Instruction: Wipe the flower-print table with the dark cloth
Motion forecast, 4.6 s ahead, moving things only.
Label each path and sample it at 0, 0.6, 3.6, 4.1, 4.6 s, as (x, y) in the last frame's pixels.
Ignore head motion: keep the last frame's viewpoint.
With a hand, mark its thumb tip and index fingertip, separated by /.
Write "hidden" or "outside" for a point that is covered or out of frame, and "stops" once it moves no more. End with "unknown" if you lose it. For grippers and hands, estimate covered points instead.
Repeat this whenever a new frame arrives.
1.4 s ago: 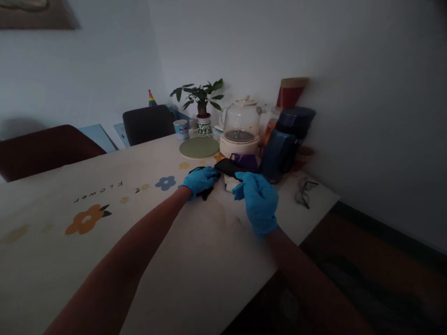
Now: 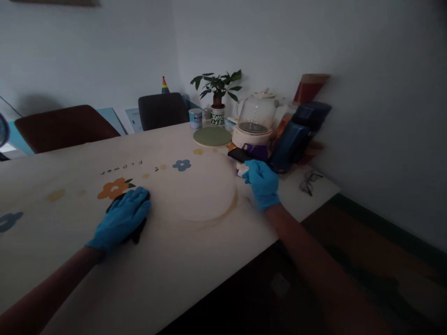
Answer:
dark cloth: (130, 214) (225, 206) (164, 209) stops
left hand: (145, 203)/(144, 192) (247, 204)/(240, 192) unknown
right hand: (250, 163)/(245, 165) (256, 159)/(251, 160) (266, 159)/(260, 160) (266, 161)/(260, 162) (262, 169)/(252, 173)

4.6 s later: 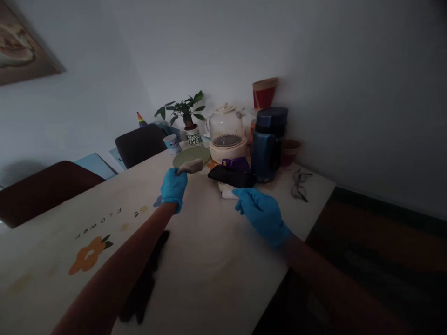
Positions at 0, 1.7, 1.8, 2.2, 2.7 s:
grey-brown rag: (190, 167) (214, 196) (213, 199) (210, 220) (208, 225)
left hand: (188, 176)/(188, 179) (214, 210)/(226, 207) (216, 214)/(227, 210) (217, 219)/(226, 215) (218, 204)/(224, 205)

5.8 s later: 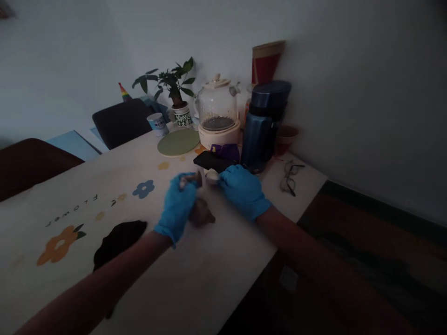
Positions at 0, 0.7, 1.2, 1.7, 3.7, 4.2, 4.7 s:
grey-brown rag: hidden (205, 205) (185, 173) (187, 187) hidden hidden hidden
right hand: (221, 178)/(222, 181) (224, 179)/(224, 183) (224, 179)/(222, 183) (222, 178)/(222, 182) (99, 265)/(109, 231) (98, 265)/(109, 232) (101, 261)/(110, 231)

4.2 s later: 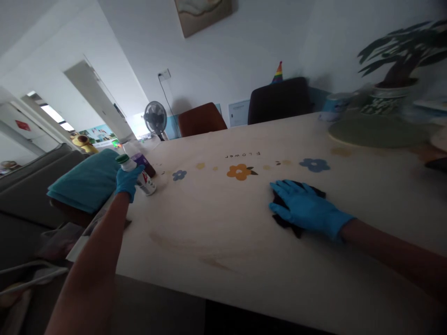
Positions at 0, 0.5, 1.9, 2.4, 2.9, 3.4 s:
dark cloth: (295, 207) (295, 206) (280, 178) (282, 197) (262, 177) (271, 190)
white AD drink bottle with green cap: (138, 176) (143, 163) (143, 156) (155, 176) (169, 205) (196, 215)
left hand: (145, 165)/(136, 166) (143, 150)/(142, 150) (149, 134)/(141, 139) (153, 161)/(152, 158) (138, 168)/(173, 167) (169, 172)/(202, 176)
right hand: (270, 204)/(269, 186) (271, 203)/(269, 186) (261, 174)/(261, 164) (261, 196)/(258, 181) (246, 174)/(248, 164) (253, 189)/(251, 176)

